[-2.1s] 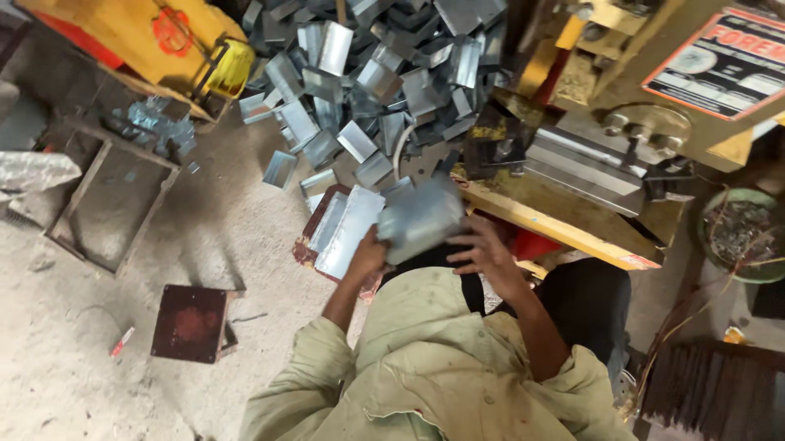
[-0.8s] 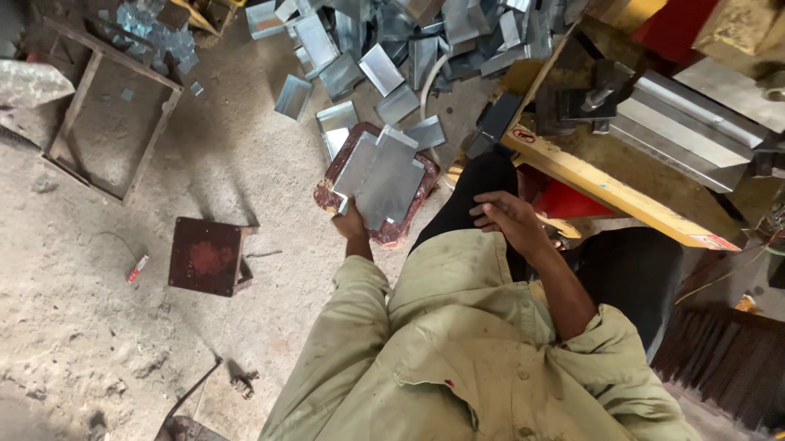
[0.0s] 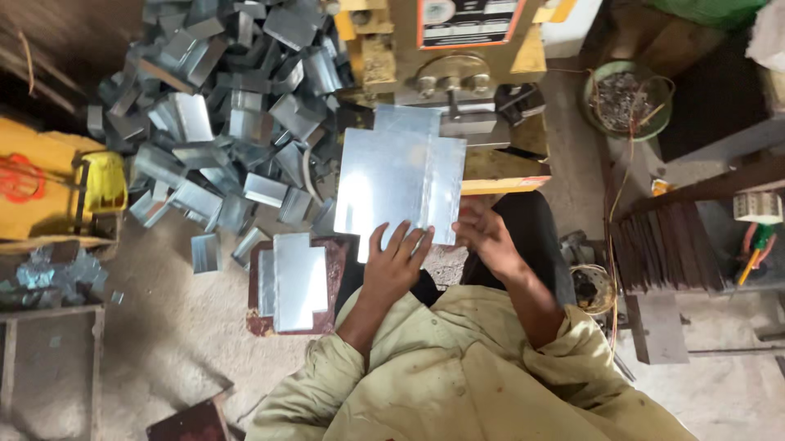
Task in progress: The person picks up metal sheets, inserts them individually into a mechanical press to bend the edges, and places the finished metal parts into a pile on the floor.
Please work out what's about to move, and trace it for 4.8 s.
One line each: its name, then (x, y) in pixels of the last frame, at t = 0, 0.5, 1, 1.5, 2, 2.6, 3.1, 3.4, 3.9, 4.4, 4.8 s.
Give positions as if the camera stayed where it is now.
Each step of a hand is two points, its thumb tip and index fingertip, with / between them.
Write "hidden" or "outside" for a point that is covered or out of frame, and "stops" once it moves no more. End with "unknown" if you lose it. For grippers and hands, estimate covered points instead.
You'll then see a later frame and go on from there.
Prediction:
notched metal sheet: (400, 181) (450, 178) (447, 162) (447, 159) (443, 177) (446, 165) (446, 162) (447, 157) (441, 157) (451, 135) (451, 151)
left hand: (416, 252)/(432, 228) (394, 212)/(397, 209) (386, 186)/(394, 183) (372, 181)/(407, 189) (426, 209)/(426, 203) (391, 197)/(398, 195) (367, 185)/(398, 195) (369, 187)/(413, 195) (408, 187)/(404, 169) (431, 211)/(437, 205) (448, 177)/(458, 196)
right hand: (456, 225)/(450, 205) (504, 201)/(495, 186) (507, 176)/(503, 156) (515, 144)/(506, 146) (531, 233)/(515, 228) (532, 182)/(482, 184) (540, 168)/(490, 185) (514, 144)/(491, 156) (462, 200)/(451, 199) (479, 199)/(465, 193) (521, 186)/(487, 187)

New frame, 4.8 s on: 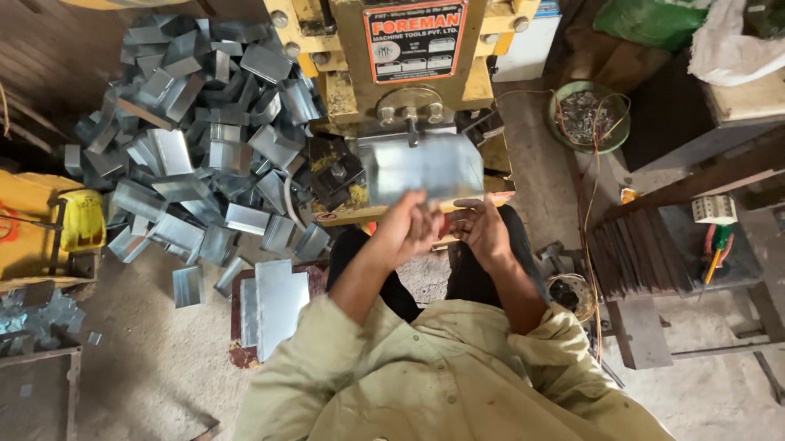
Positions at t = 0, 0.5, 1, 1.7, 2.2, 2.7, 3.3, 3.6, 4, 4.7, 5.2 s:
notched metal sheet: (421, 169) (416, 179) (419, 165) (415, 165) (425, 195) (361, 267) hidden hidden hidden hidden hidden
notched metal sheet: (280, 307) (280, 307) (280, 307) (280, 307) (280, 307) (280, 307) (280, 307) (280, 307) (273, 323) (249, 330) (299, 272)
left hand: (420, 194)/(431, 211) (401, 234)/(368, 204) (383, 202)/(366, 184) (390, 229)/(376, 200) (399, 232)/(379, 215) (334, 288)/(334, 292) (164, 221)/(163, 200) (275, 285)/(229, 291) (298, 367)/(245, 368) (265, 352)/(256, 350) (303, 339)/(302, 318)
right hand: (491, 197)/(460, 200) (448, 224)/(473, 179) (447, 193)/(465, 156) (450, 210)/(464, 174) (466, 224)/(479, 194) (414, 265)/(409, 244) (382, 297)/(375, 293) (387, 286)/(380, 282) (396, 287)/(392, 278) (396, 277)/(391, 271) (401, 299)/(388, 277)

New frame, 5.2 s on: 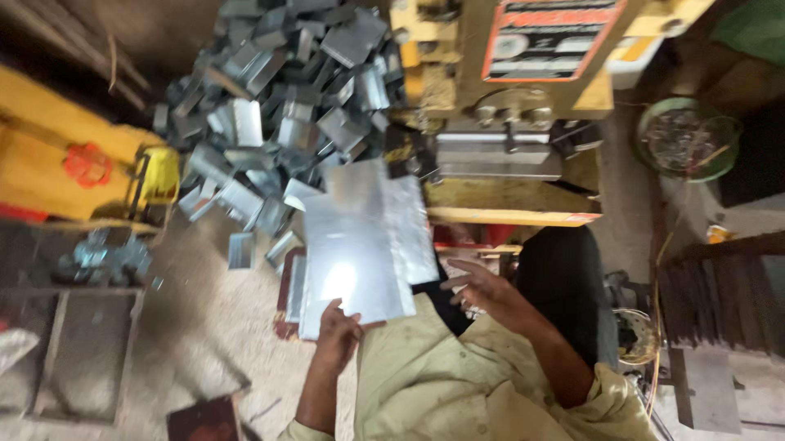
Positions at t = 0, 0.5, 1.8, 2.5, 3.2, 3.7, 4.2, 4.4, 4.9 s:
notched metal sheet: (364, 249) (407, 238) (497, 196) (522, 189) (492, 189) (493, 183) (511, 184) (518, 181) (496, 178)
left hand: (360, 316)/(360, 295) (425, 316)/(421, 308) (421, 206)/(438, 216) (467, 240)/(475, 209) (439, 224)/(440, 208) (426, 209)/(442, 208) (441, 214)/(473, 222) (463, 223)/(468, 211) (456, 215)/(459, 207)
right hand: (470, 295)/(456, 269) (528, 264)/(526, 235) (589, 210)/(554, 212) (513, 313)/(494, 306) (571, 225)/(540, 213) (597, 206)/(545, 202) (572, 196)/(566, 186) (534, 221)/(522, 212) (512, 218)/(502, 220)

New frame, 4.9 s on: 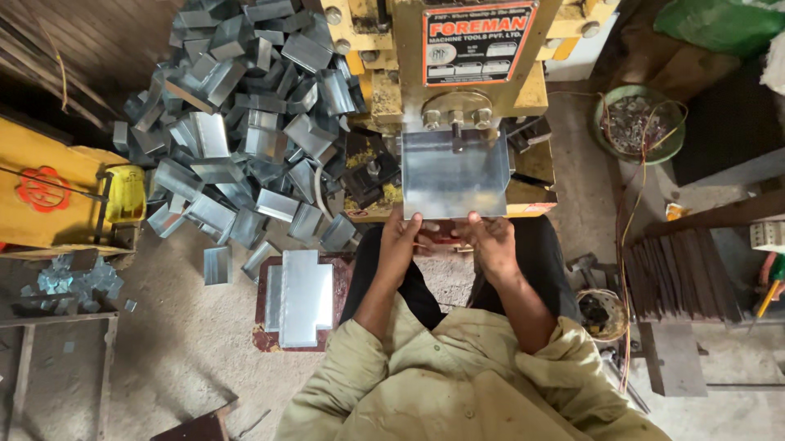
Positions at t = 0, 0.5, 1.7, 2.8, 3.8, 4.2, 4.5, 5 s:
notched metal sheet: (454, 175) (461, 160) (457, 154) (384, 250) hidden hidden hidden hidden
notched metal sheet: (304, 298) (304, 298) (304, 298) (304, 298) (304, 298) (290, 298) (291, 305) (289, 308)
left hand: (416, 215)/(420, 206) (460, 190)/(472, 202) (422, 191)/(403, 164) (360, 274)/(352, 269) (308, 323)/(254, 322) (308, 339)/(261, 340) (311, 350)/(264, 350) (307, 363)/(259, 354)
right hand: (471, 214)/(463, 216) (501, 218)/(485, 217) (482, 187)/(505, 155) (427, 252)/(432, 217) (389, 288)/(383, 284) (384, 289)/(381, 284) stops

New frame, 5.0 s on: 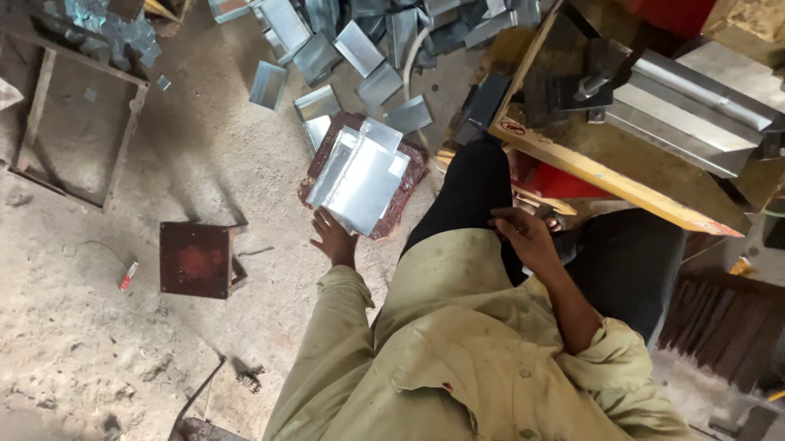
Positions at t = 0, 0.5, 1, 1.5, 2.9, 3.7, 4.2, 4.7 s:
notched metal sheet: (364, 178) (366, 187) (397, 140) (619, 176) (692, 176) (640, 164) (670, 150) (705, 140)
left hand: (359, 238)/(320, 207) (355, 232)/(336, 213) (388, 225)/(379, 221) (560, 183)/(559, 191) (596, 196)/(624, 194) (565, 190)/(558, 185) (584, 158)/(588, 151) (575, 157)/(597, 155)
right hand: (501, 224)/(495, 215) (501, 223)/(496, 214) (538, 226)/(542, 189) (685, 243)/(691, 213) (641, 266)/(622, 251) (720, 257)/(661, 219) (782, 244)/(698, 197) (782, 216)/(717, 190)

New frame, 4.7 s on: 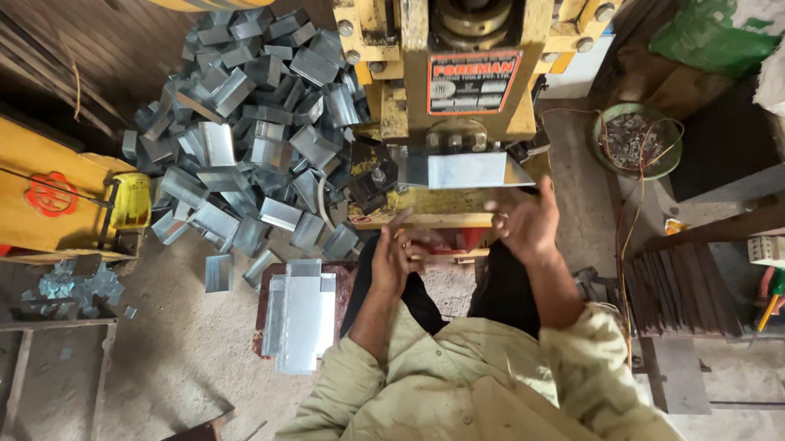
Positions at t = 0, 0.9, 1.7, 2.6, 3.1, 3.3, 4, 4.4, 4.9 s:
notched metal sheet: (464, 169) (449, 181) (445, 167) (447, 176) (448, 173) (448, 173) (457, 175) (417, 251) (257, 172)
left hand: (382, 228)/(409, 215) (415, 216)/(408, 198) (440, 188)/(451, 193) (414, 214)/(401, 190) (407, 206)/(397, 182) (410, 206)/(399, 179) (407, 212)/(403, 192) (374, 274)/(376, 274) (250, 208)/(266, 206)
right hand: (540, 187)/(500, 192) (464, 217)/(458, 216) (507, 214)/(486, 215) (465, 209)/(494, 176) (469, 202)/(492, 166) (468, 203)/(493, 168) (499, 194)/(498, 177) (453, 251)/(463, 231) (400, 293)/(392, 289)

